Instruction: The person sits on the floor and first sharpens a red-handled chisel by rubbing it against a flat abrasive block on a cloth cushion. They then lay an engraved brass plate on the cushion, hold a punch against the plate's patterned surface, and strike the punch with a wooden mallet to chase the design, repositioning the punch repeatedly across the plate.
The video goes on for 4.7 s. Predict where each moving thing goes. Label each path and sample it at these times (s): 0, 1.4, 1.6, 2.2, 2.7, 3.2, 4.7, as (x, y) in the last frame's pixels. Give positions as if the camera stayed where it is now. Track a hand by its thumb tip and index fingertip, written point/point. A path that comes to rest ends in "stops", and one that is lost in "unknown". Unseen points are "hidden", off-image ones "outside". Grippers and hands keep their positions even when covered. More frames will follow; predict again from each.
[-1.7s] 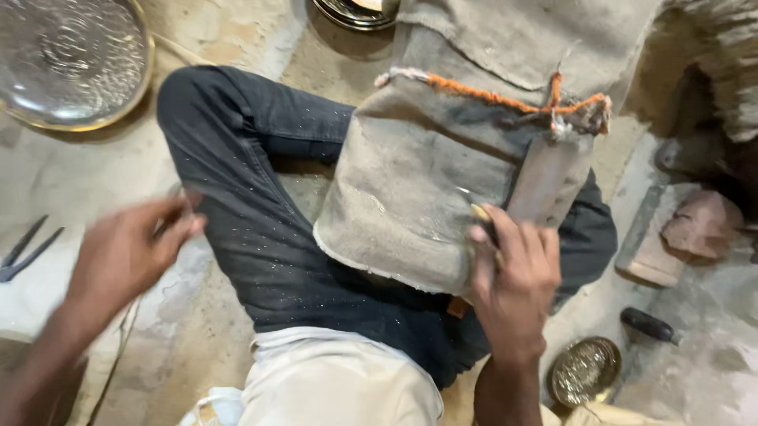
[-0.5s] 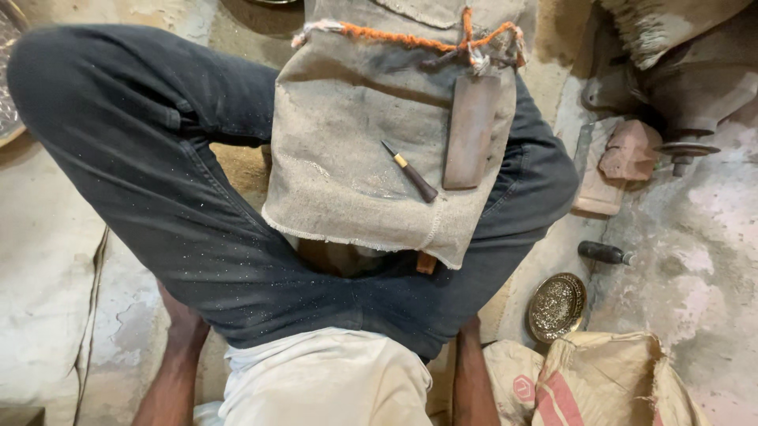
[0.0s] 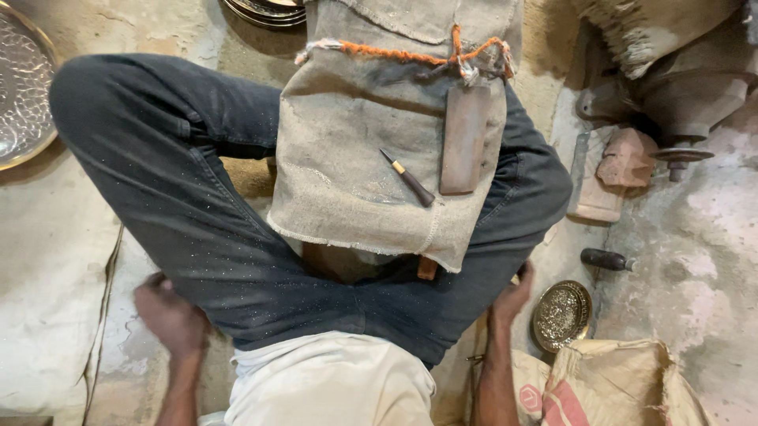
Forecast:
chisel with red-wrapped tip: hidden (315, 266) (334, 274) (519, 231) (491, 179) (488, 171) (484, 176)
bunch of wooden-handled chisels: hidden (283, 225) (287, 226) (175, 311) hidden hidden hidden
left hand: (175, 264)/(160, 265) (285, 235)/(277, 201) (291, 235)/(281, 199) (190, 307)/(166, 284) (323, 135)/(322, 64) (437, 143)/(508, 86) (462, 131)/(502, 75)
right hand: (508, 259)/(529, 241) (324, 282)/(333, 275) (343, 289)/(352, 282) (502, 224)/(517, 221) (487, 185)/(497, 168) (485, 185)/(494, 168) (482, 175)/(490, 150)

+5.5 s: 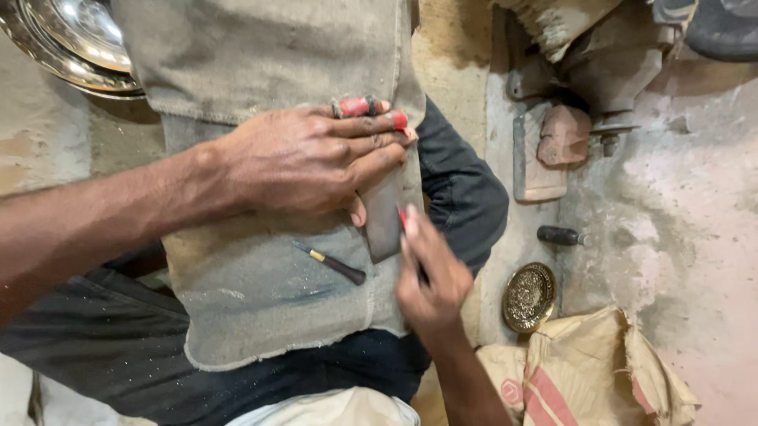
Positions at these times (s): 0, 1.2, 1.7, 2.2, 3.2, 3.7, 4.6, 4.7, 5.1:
chisel with red-wrapped tip: (407, 228) (409, 252) (407, 229) (409, 227) (402, 208) (411, 251) (408, 232) (403, 212) (406, 222)
left hand: (373, 222)/(396, 147) (368, 230)/(401, 151) (372, 225)/(401, 157) (372, 224)/(400, 155) (366, 232)/(398, 160) stops

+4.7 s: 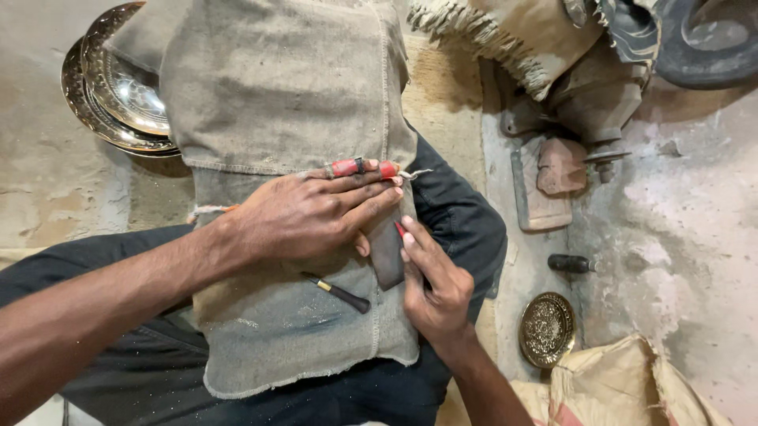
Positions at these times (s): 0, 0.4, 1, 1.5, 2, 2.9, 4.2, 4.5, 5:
chisel with red-wrapped tip: (404, 237) (407, 246) (414, 258) (407, 232) (416, 271) (415, 277) (416, 256) (419, 278) (408, 241)

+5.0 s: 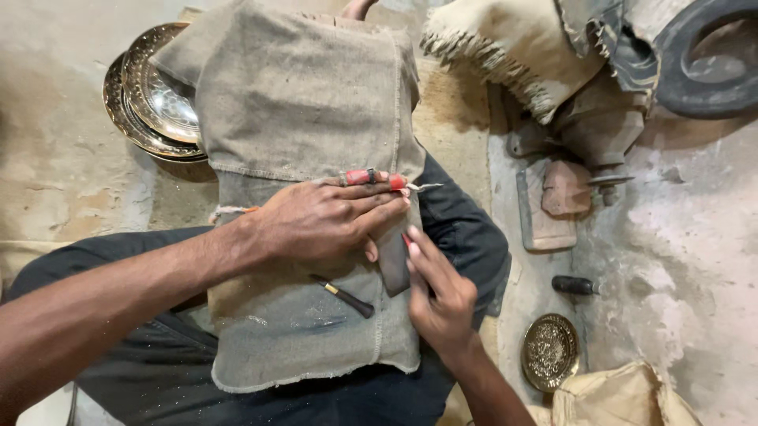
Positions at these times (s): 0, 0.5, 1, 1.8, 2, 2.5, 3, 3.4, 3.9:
chisel with red-wrapped tip: (411, 248) (413, 255) (420, 291) (419, 291) (410, 246) (418, 281) (420, 288) (422, 287) (414, 259)
right hand: (417, 278)/(417, 260) (417, 276)/(415, 258) (418, 288)/(416, 271) (417, 286)/(416, 267) (415, 278)/(416, 262) (417, 282)/(416, 269) (419, 286)/(421, 273) (420, 289)/(423, 276) (416, 285)/(419, 271)

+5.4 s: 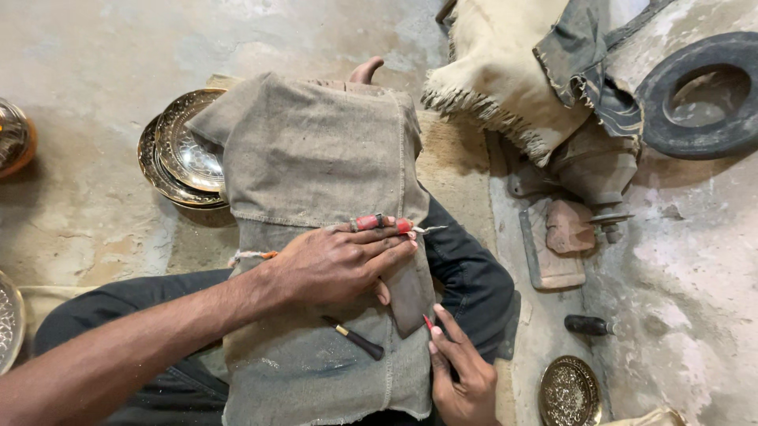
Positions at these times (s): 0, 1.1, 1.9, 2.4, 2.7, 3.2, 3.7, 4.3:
chisel with red-wrapped tip: (431, 329) (418, 299) (421, 294) (449, 317) (439, 331) (438, 327) (434, 329) (428, 310)
right hand: (430, 329)/(431, 314) (424, 323)/(423, 305) (426, 320)/(428, 305) (448, 328)/(449, 313) (449, 337)/(444, 334) (444, 334)/(441, 324) (439, 340)/(437, 321) (430, 323)/(428, 300)

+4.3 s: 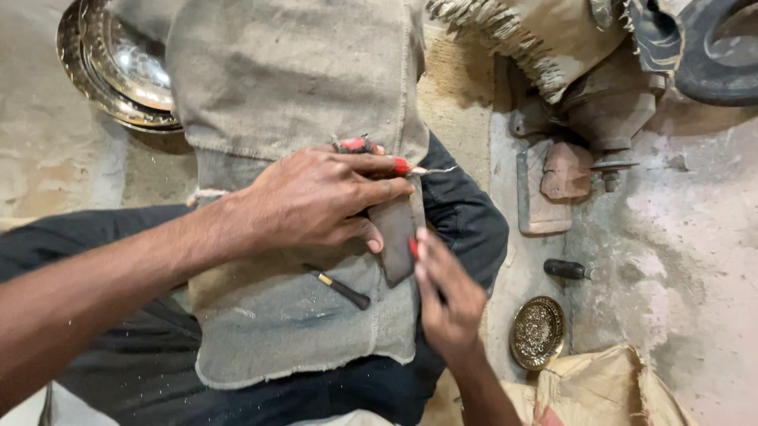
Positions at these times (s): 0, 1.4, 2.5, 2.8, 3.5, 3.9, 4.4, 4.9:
chisel with red-wrapped tip: (418, 254) (411, 257) (420, 282) (418, 239) (415, 276) (415, 279) (402, 243) (400, 246)
left hand: (382, 256)/(406, 186) (379, 236)/(409, 181) (380, 243)/(408, 181) (377, 227)/(407, 180) (380, 243)/(407, 186) (381, 258)/(404, 188) stops
right hand: (420, 267)/(420, 244) (414, 268)/(414, 247) (421, 280)/(422, 262) (421, 259)/(422, 240) (420, 285)/(419, 266) (414, 279)/(413, 259) (408, 270)/(409, 249) (408, 269)/(407, 248)

